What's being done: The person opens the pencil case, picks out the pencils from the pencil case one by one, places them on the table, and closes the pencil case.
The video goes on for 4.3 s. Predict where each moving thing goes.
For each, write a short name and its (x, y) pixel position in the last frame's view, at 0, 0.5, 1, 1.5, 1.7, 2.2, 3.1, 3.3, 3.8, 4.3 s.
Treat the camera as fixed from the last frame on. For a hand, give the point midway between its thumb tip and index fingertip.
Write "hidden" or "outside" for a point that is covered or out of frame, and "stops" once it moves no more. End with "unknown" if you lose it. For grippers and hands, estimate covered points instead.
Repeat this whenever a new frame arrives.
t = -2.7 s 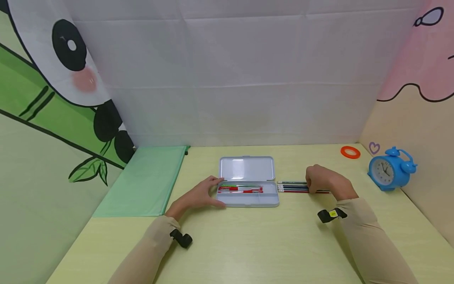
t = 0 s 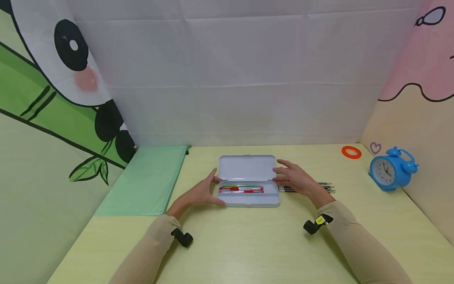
right hand: (269, 164) (270, 163) (270, 161) (269, 166) (269, 165) (267, 176) (265, 192) stops

